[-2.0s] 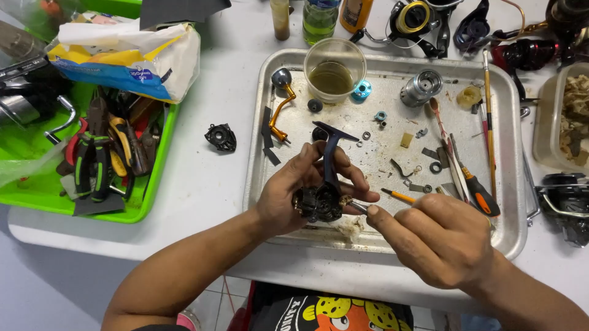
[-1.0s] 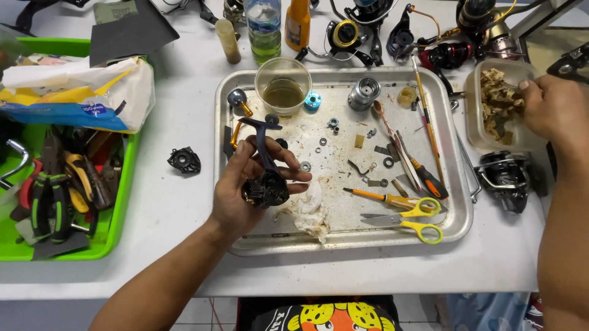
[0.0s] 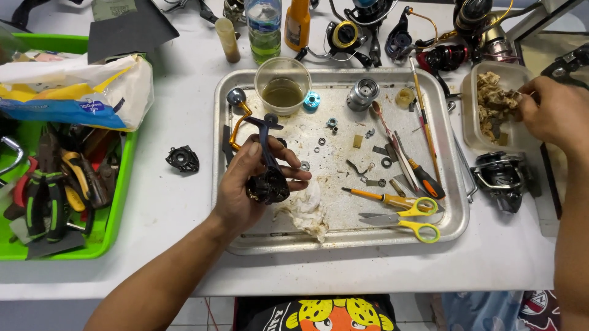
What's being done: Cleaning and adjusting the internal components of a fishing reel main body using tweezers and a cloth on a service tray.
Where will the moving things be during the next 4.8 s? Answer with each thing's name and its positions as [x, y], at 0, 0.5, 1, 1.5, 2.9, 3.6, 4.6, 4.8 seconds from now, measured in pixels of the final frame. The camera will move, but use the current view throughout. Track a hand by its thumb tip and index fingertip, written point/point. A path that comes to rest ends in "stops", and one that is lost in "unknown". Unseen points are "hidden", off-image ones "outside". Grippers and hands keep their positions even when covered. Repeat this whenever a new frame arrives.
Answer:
dark blue fishing reel body: [268, 176] [267, 177] [267, 177] [270, 173] [270, 174] [278, 175] [281, 185] [286, 192]
metal tweezers: [523, 95] [516, 93] [446, 139] [342, 207] [327, 208] hidden hidden hidden
stained white cloth: [305, 210] [305, 210] [305, 210] [305, 210] [295, 164] [311, 185] [321, 190] [325, 196]
left hand: [257, 147]/[280, 149] [256, 148]/[279, 150] [258, 148]/[278, 149] [277, 151]/[282, 147] [291, 165]/[294, 161] [302, 180]/[304, 180] [299, 194]/[310, 185] [305, 209]/[318, 197]
right hand: [522, 96]/[527, 95] [512, 91]/[522, 97] [505, 97]/[532, 90] [343, 224]/[336, 203] [334, 208]/[336, 198] [324, 186]/[318, 178] [323, 183]/[320, 182] [323, 190]/[322, 182]

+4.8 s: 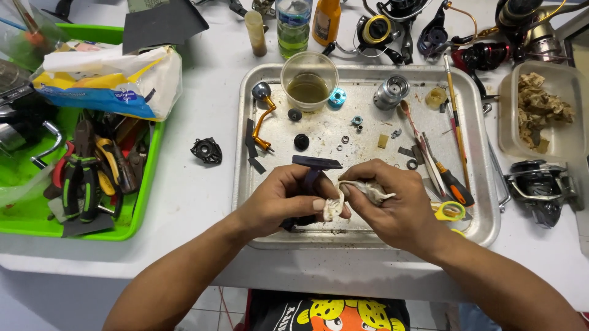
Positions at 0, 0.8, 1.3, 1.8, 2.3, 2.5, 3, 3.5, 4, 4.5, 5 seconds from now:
dark blue fishing reel body: [306, 188] [301, 178] [306, 182] [305, 201] [312, 202] [310, 197] [308, 196] [309, 195] [286, 173] [288, 173] [284, 181]
metal tweezers: hidden hidden hidden [352, 197] [352, 197] [352, 197] [352, 197] [352, 197] [352, 197] [343, 199] [291, 210]
stained white cloth: [350, 195] [360, 202] [361, 206] [366, 232] [325, 252] [321, 248] [322, 234] [328, 202] [301, 165] [300, 164] [302, 169]
left hand: [325, 207]/[339, 195] [331, 193]/[326, 179] [332, 186]/[335, 193] [306, 172]/[337, 195] [312, 175]/[344, 175] [308, 168]/[339, 170] [305, 166]/[332, 180] [321, 187]/[340, 174] [298, 154]/[301, 141] [289, 145]/[299, 134] [288, 153]/[302, 142]
right hand: [344, 188]/[343, 180] [338, 195]/[334, 189] [345, 191]/[339, 188] [346, 209]/[351, 211] [321, 235]/[314, 225] [320, 225]/[311, 216] [325, 213]/[310, 211] [312, 206]/[331, 178] [390, 193]/[393, 177] [360, 201]/[362, 194] [327, 204]/[323, 194]

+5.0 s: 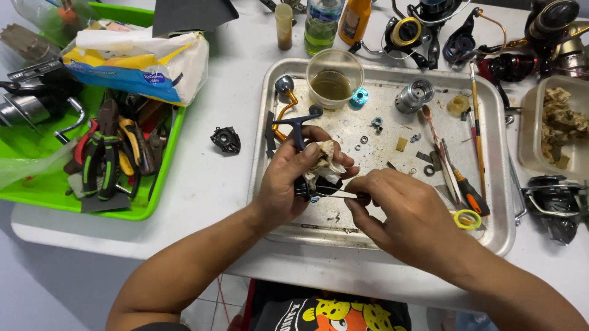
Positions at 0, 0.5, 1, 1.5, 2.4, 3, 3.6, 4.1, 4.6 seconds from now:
dark blue fishing reel body: [306, 173] [309, 175] [307, 172] [317, 185] [311, 180] [322, 182] [312, 182] [308, 179] [317, 186]
metal tweezers: [341, 194] [332, 183] hidden hidden hidden hidden hidden hidden hidden
stained white cloth: [325, 163] [328, 165] [321, 173] [328, 181] [325, 171] [327, 185] [327, 169] [324, 169] [321, 181]
left hand: [314, 145]/[328, 136] [320, 150]/[328, 142] [306, 142]/[332, 153] [318, 148]/[337, 163] [308, 139]/[336, 149] [330, 155]/[354, 140] [321, 143]/[344, 134] [314, 131]/[342, 131] [332, 149]/[352, 134]
right hand: [347, 200]/[345, 189] [342, 200]/[341, 187] [328, 187]/[334, 191] [335, 198]/[329, 194] [327, 191]/[335, 189] [328, 198]/[339, 202] [321, 190]/[331, 195] [329, 192]/[327, 188] [326, 192]/[326, 191]

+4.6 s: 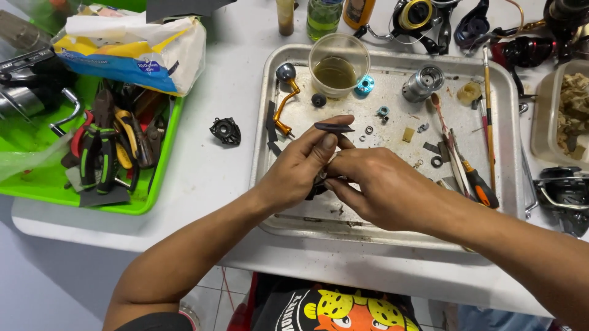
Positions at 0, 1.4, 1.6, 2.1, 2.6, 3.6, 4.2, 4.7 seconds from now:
dark blue fishing reel body: [319, 179] [323, 171] [322, 171] [314, 168] [318, 177] [315, 175] [316, 178] [320, 174]
metal tweezers: hidden [394, 190] [387, 187] [391, 179] [416, 178] [344, 200] [344, 196] [350, 188]
stained white cloth: [324, 174] [365, 192] [363, 189] [361, 182] [384, 181] [352, 186] [341, 178] [335, 184]
left hand: [336, 141]/[357, 125] [307, 126]/[355, 146] [306, 129]/[349, 154] [290, 121]/[324, 154] [308, 159]/[320, 161] [314, 164]/[313, 171] [300, 160]/[318, 177] [305, 147]/[319, 172]
right hand: [329, 185]/[330, 184] [401, 188]/[386, 191] [394, 186]/[381, 191] [399, 177]/[382, 181] [431, 175]/[408, 179] [350, 209]/[349, 200] [340, 199]/[338, 199] [343, 190]/[337, 192]

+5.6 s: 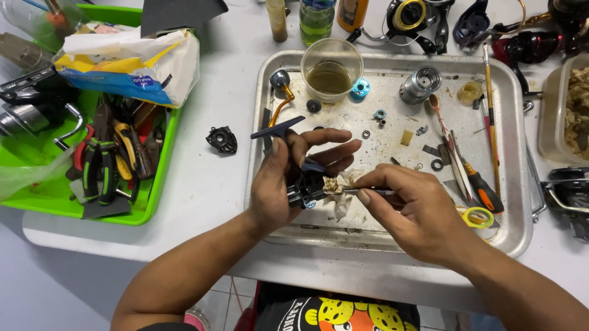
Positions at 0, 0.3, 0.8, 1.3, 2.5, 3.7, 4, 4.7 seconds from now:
dark blue fishing reel body: [306, 179] [308, 184] [306, 187] [306, 180] [320, 194] [314, 200] [322, 202] [320, 195]
metal tweezers: [361, 191] [343, 198] [327, 196] [341, 193] [332, 210] [329, 206] [334, 208] [337, 206]
stained white cloth: [339, 190] [328, 193] [328, 185] [327, 190] [342, 216] stops
left hand: [277, 139]/[298, 167] [283, 151]/[303, 179] [285, 163]/[307, 186] [281, 145]/[310, 163] [305, 166]/[346, 186] [300, 176]/[322, 206] [316, 194]/[342, 201] [314, 178]/[322, 204]
right hand: [360, 194]/[352, 193] [339, 206]/[340, 200] [330, 205]/[332, 198] [340, 198]/[339, 197] [342, 222]/[336, 208] [338, 220]/[337, 205] [339, 221]/[339, 208] [348, 217]/[344, 202]

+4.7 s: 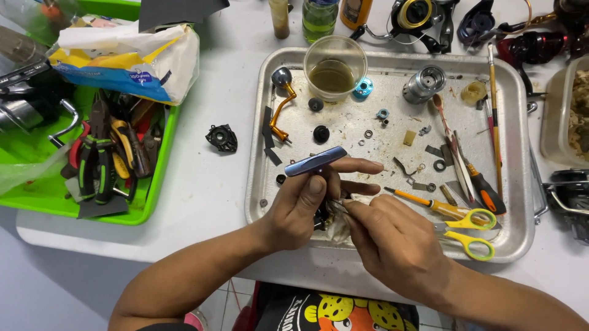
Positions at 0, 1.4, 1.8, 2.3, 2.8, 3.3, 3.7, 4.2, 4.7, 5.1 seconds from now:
dark blue fishing reel body: [325, 198] [319, 199] [313, 189] [318, 194] [321, 192] [320, 192] [316, 192] [326, 198] [324, 191] [323, 189]
metal tweezers: [341, 208] [332, 205] [348, 212] [331, 212] [327, 215] [330, 214] [334, 213] [342, 219] [344, 214] [343, 210]
stained white cloth: [342, 220] [337, 218] [347, 220] [339, 223] [338, 226] [334, 228] [335, 225] [341, 236] [340, 234] [340, 230]
left hand: [319, 181]/[326, 207] [311, 180]/[321, 202] [286, 155]/[307, 185] [295, 158]/[311, 193] [314, 149]/[318, 183] [303, 157]/[319, 190] [293, 155]/[312, 185] [324, 176]/[326, 205] [313, 152]/[323, 185] [309, 153]/[326, 185]
right hand: [351, 219]/[348, 204] [341, 218]/[338, 205] [358, 224]/[353, 210] [343, 229]/[338, 212] [345, 227]/[334, 214] [349, 226]/[336, 210] [347, 226]/[339, 214] [348, 223]/[343, 222] [354, 221]/[347, 211] [354, 216]/[347, 208]

